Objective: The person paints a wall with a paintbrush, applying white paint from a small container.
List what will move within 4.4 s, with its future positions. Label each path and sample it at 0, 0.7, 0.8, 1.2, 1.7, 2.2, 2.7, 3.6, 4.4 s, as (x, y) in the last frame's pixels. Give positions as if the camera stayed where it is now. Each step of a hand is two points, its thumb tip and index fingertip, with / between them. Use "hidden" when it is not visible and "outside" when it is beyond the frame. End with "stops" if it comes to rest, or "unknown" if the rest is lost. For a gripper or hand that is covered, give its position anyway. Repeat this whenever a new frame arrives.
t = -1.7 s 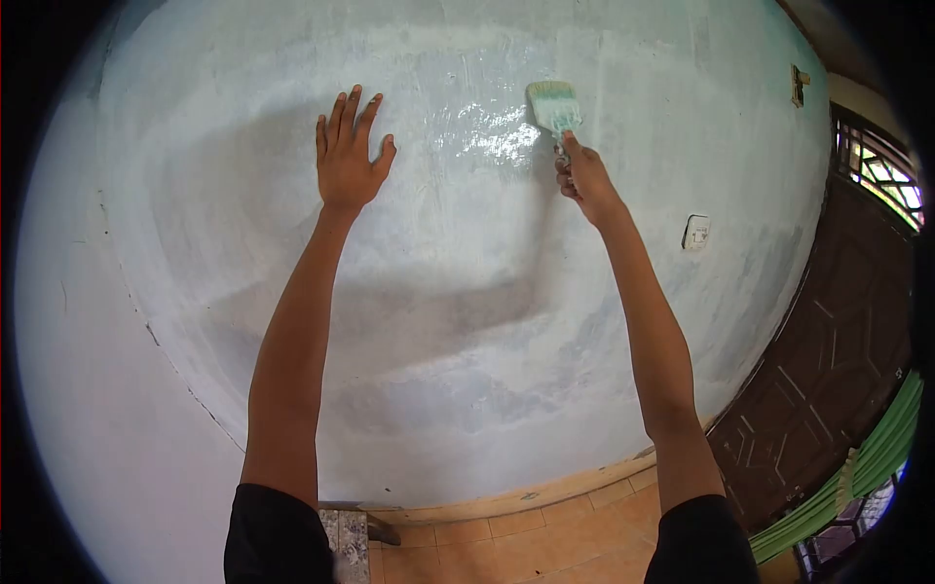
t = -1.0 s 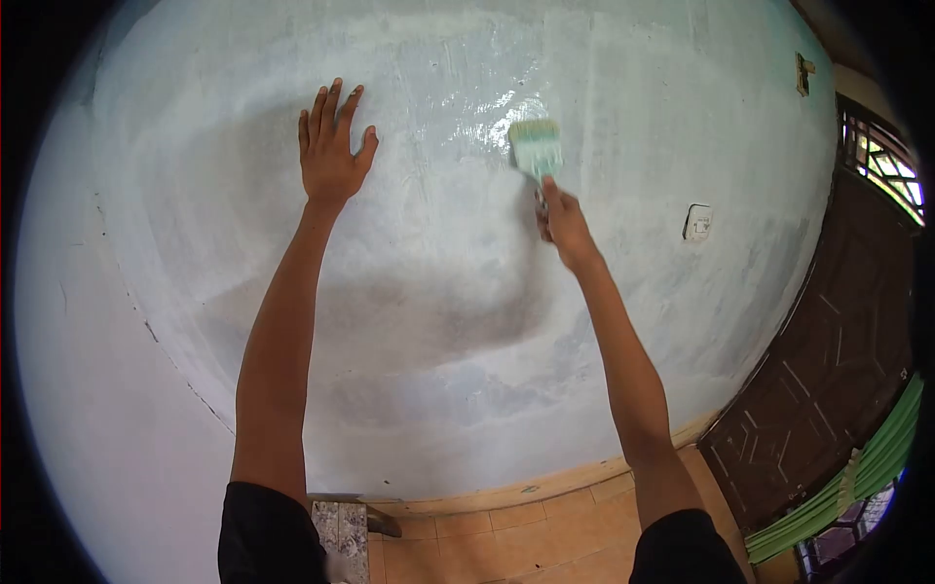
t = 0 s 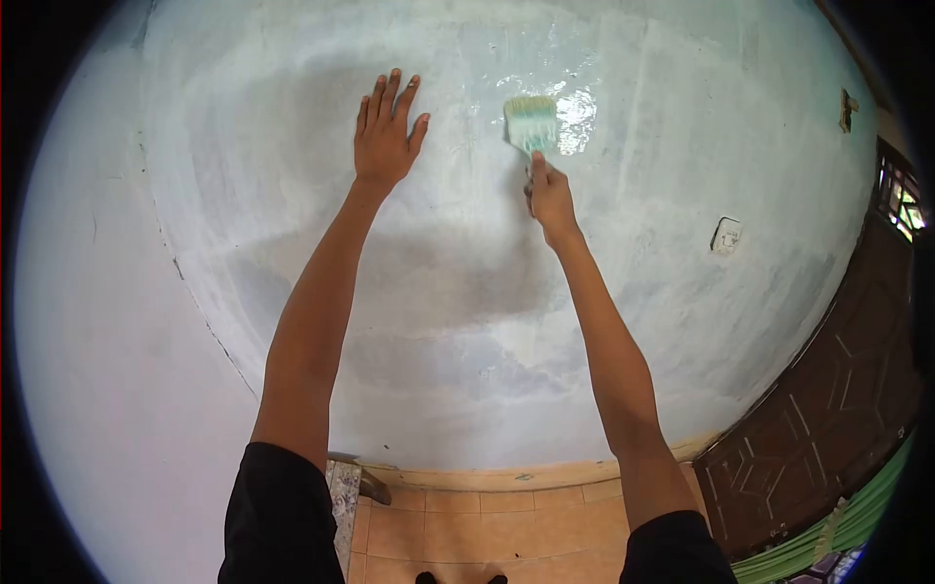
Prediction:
wide green paintbrush: (533, 131) (487, 164) (491, 143) (485, 174) (488, 170) (488, 165) (527, 185) (554, 195) (481, 343)
left hand: (424, 113)/(416, 77) (420, 117)/(412, 80) (421, 118)/(413, 80) (420, 120)/(411, 83) (420, 120)/(413, 83) (421, 120)/(412, 83) (422, 120)/(413, 84) (428, 128)/(417, 90) (429, 439)/(421, 416)
right hand: (534, 153)/(528, 180) (490, 182)/(489, 211) (491, 171)/(491, 200) (486, 198)/(481, 224) (490, 192)/(488, 220) (489, 187)/(485, 213) (531, 202)/(526, 229) (555, 219)/(548, 243) (489, 371)/(476, 396)

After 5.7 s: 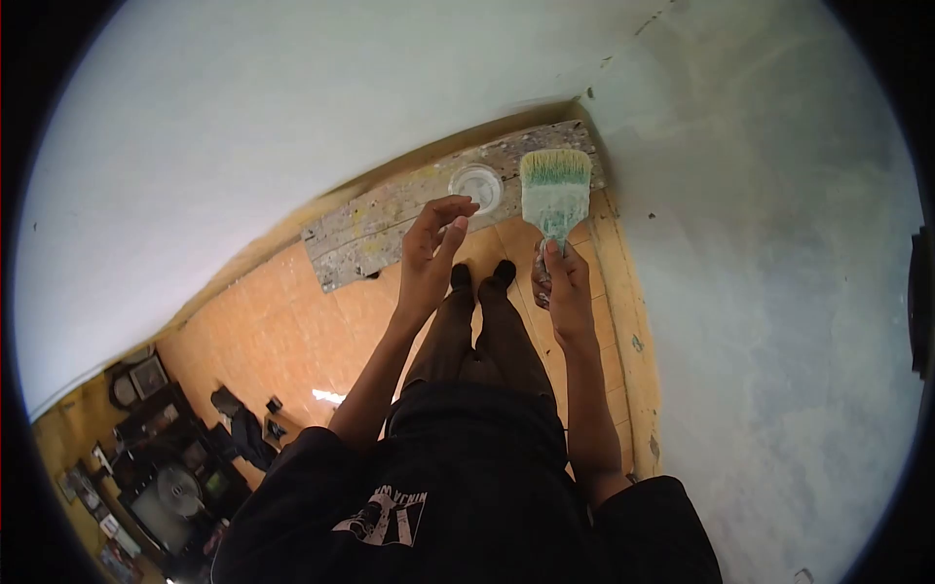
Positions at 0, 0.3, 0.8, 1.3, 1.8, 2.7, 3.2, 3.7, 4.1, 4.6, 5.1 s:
wide green paintbrush: (555, 204) (510, 164) (471, 184) (459, 183) (464, 179) (463, 184) (464, 181) (463, 176) (457, 184) stops
left hand: (463, 218)/(467, 201) (443, 194)/(443, 187) (437, 173)/(434, 166) (442, 171)/(445, 159) stops
right hand: (551, 237)/(537, 257) (516, 187)/(509, 206) (469, 195)/(466, 200) (456, 179)/(456, 177) (452, 178)/(452, 176) (449, 185)/(447, 184) (458, 200)/(459, 204) (472, 182)/(477, 186) (462, 185)/(466, 185) (457, 177)/(459, 177) (461, 178)/(465, 177)

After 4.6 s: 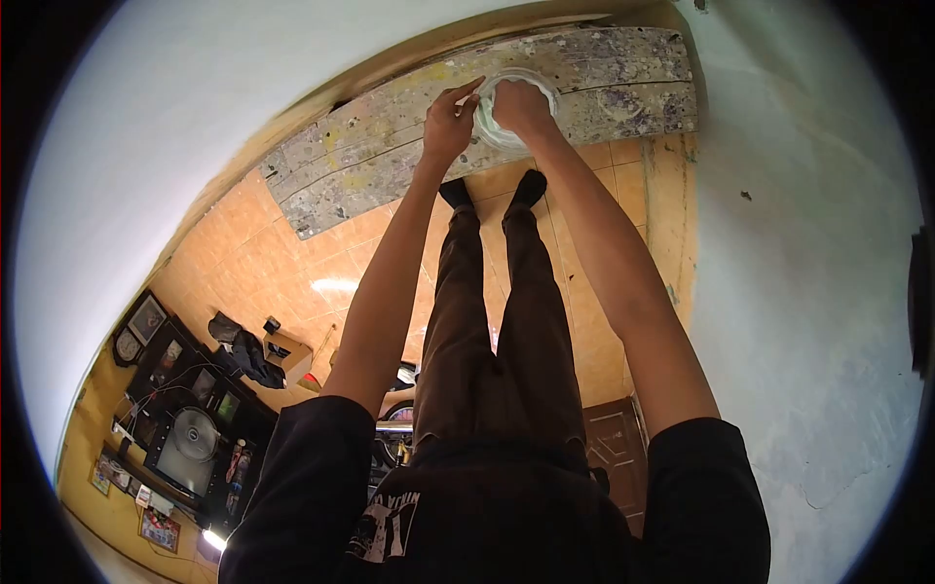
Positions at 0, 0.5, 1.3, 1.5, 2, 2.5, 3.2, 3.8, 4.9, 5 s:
wide green paintbrush: (495, 105) (496, 111) (492, 104) (497, 98) (494, 105) (494, 105) (498, 109) (515, 101) (506, 110) (511, 108)
left hand: (476, 97)/(481, 77) (478, 98)/(481, 79) (478, 97)/(481, 79) (476, 97)/(480, 79) (479, 98)/(482, 78) (476, 100)/(483, 79) (475, 104)/(484, 81) (480, 106)/(491, 75) (520, 160)/(493, 77) (519, 160)/(490, 77)
right hand: (500, 104)/(503, 101) (505, 101)/(511, 98) (506, 108)/(508, 108) (512, 106)/(511, 103) (508, 110)/(510, 109) (508, 108)/(510, 108) (508, 105)/(508, 105) (525, 108)/(526, 106) stops

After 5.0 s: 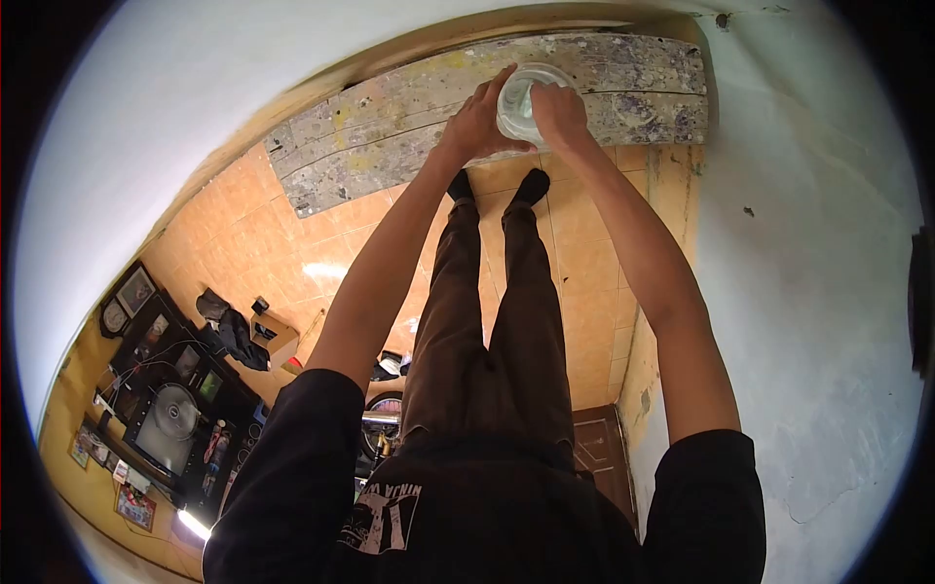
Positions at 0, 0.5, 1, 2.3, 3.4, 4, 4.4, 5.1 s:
wide green paintbrush: (527, 101) (525, 100) (534, 98) (560, 136) (779, 554) outside outside outside
right hand: (541, 102)/(542, 99) (544, 103)/(543, 103) (547, 101)/(544, 95) (576, 162)/(568, 172) (743, 571)/(732, 566) outside outside outside

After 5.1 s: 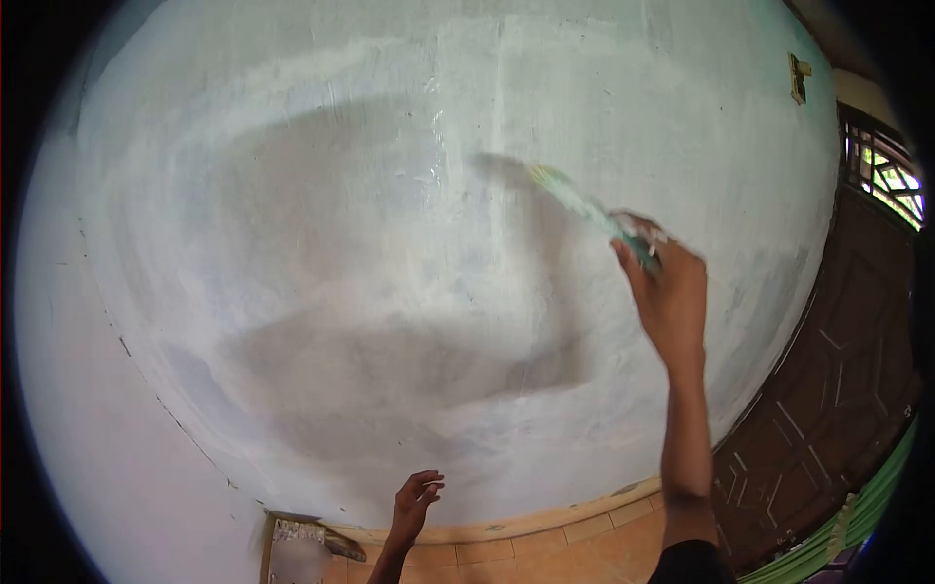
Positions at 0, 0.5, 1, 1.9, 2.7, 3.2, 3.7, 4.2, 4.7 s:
wide green paintbrush: (583, 207) (538, 100) (529, 155) (517, 153) (520, 205) (525, 191) (514, 239) (523, 264) (526, 255)
left hand: (435, 486)/(436, 474) (452, 374)/(448, 344) (460, 286)/(443, 259) (433, 330)/(421, 308) (452, 305)/(444, 261) (460, 297)/(450, 252) (442, 309)/(431, 266) (453, 310)/(441, 266) (448, 322)/(438, 279)
right hand: (623, 244)/(626, 227) (594, 117)/(594, 119) (579, 179)/(579, 178) (552, 184)/(556, 178) (556, 239)/(561, 236) (554, 227)/(571, 206) (524, 268)/(524, 291) (530, 290)/(524, 315) (538, 286)/(528, 309)

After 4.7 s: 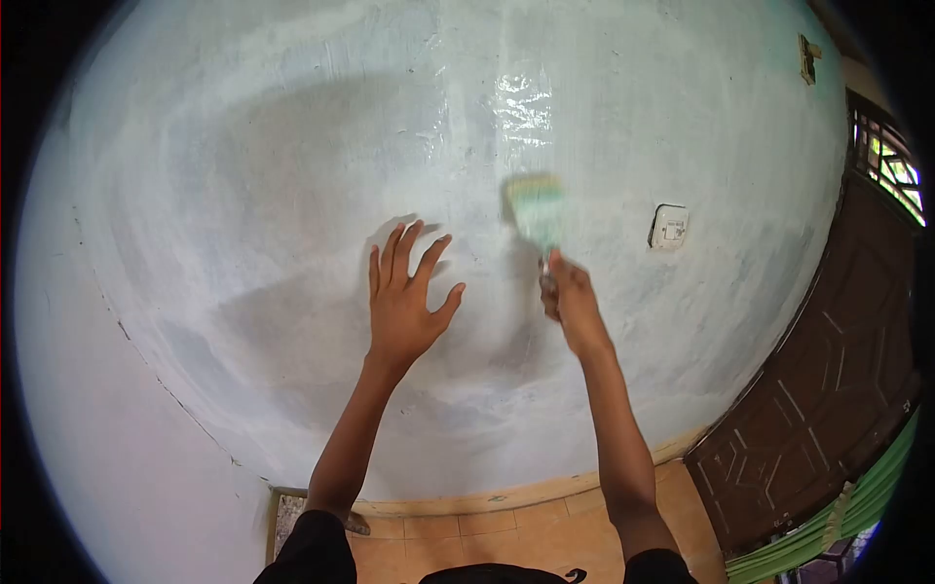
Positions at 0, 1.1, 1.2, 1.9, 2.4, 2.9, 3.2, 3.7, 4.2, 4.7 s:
wide green paintbrush: (539, 215) (550, 122) (547, 141) (551, 171) (592, 165) (589, 158) (576, 176) (575, 149) (574, 168) (575, 169)
left hand: (457, 285)/(446, 239) (485, 287)/(474, 240) (487, 298)/(478, 254) (476, 293)/(466, 249) (494, 285)/(486, 240) (513, 276)/(505, 230) (520, 272)/(515, 226) (520, 258)/(511, 212) (512, 250)/(506, 204) (516, 243)/(509, 200)
right hand: (552, 247)/(540, 272) (561, 153)/(546, 181) (556, 172)/(544, 198) (565, 204)/(552, 225) (606, 193)/(587, 213) (600, 186)/(585, 211) (587, 205)/(568, 230) (584, 176)/(569, 199) (583, 195)/(570, 217) (584, 195)/(570, 219)

